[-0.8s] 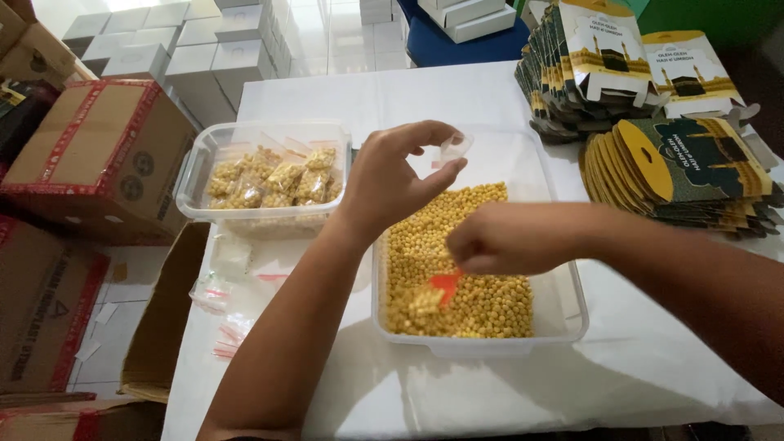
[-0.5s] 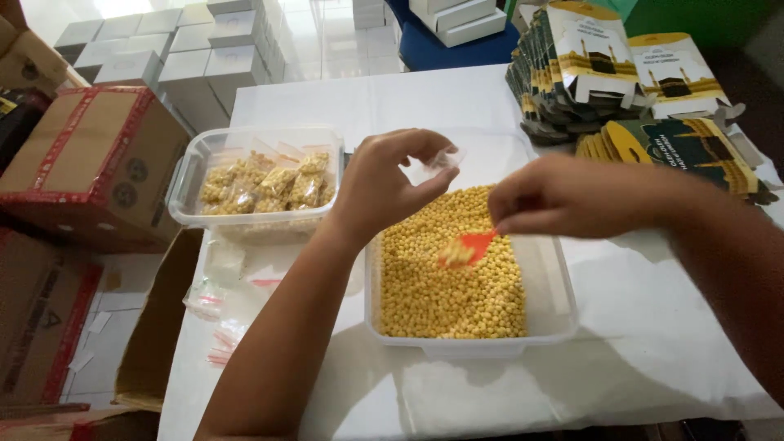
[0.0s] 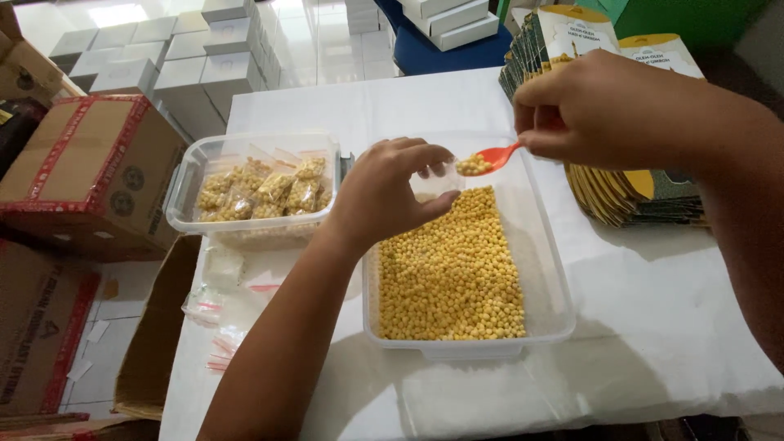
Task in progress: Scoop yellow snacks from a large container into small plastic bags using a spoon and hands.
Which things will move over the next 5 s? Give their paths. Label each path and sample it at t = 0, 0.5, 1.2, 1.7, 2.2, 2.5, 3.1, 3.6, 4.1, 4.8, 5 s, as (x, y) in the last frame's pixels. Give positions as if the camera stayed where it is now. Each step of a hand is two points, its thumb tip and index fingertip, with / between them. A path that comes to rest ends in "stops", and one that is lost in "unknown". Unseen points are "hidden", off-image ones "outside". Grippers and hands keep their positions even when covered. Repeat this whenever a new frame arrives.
red plastic spoon: (508, 151) (501, 140) (449, 281) (515, 163) (504, 143) (502, 137) (459, 289) (469, 243) (516, 146) (455, 267) (442, 265)
small clear plastic bag: (435, 181) (434, 179) (436, 156) (430, 173) (432, 176) (431, 174) (432, 154) (428, 159) (432, 177) (434, 167) (429, 171)
left hand: (457, 198)/(452, 169) (451, 185)/(452, 163) (447, 168)/(442, 144) (450, 184)/(446, 161) (450, 188)/(444, 162) (452, 179)/(446, 157) (446, 159)/(435, 136) (448, 166)/(441, 150) (455, 191)/(450, 159) (452, 172)/(432, 154) (453, 171)/(424, 150)
right hand: (525, 145)/(539, 149) (525, 130)/(546, 144) (464, 263)/(461, 274) (531, 157)/(532, 163) (523, 137)/(525, 139) (523, 132)/(534, 135) (473, 274)/(478, 277) (486, 237)/(496, 242) (532, 145)/(541, 143) (466, 235)/(461, 227) (451, 166)/(448, 160)

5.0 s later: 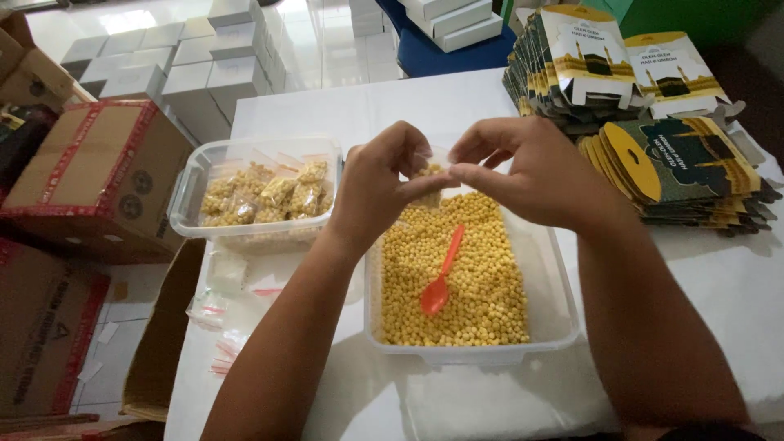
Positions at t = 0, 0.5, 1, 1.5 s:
small clear plastic bag: (430, 178) (442, 168) stops
left hand: (455, 178)/(425, 156) (437, 145)/(433, 149) (437, 147)/(436, 154) (434, 152)/(431, 160)
right hand: (453, 173)/(450, 166) (454, 142)/(453, 145) (450, 146)/(453, 150) (461, 152)/(465, 159)

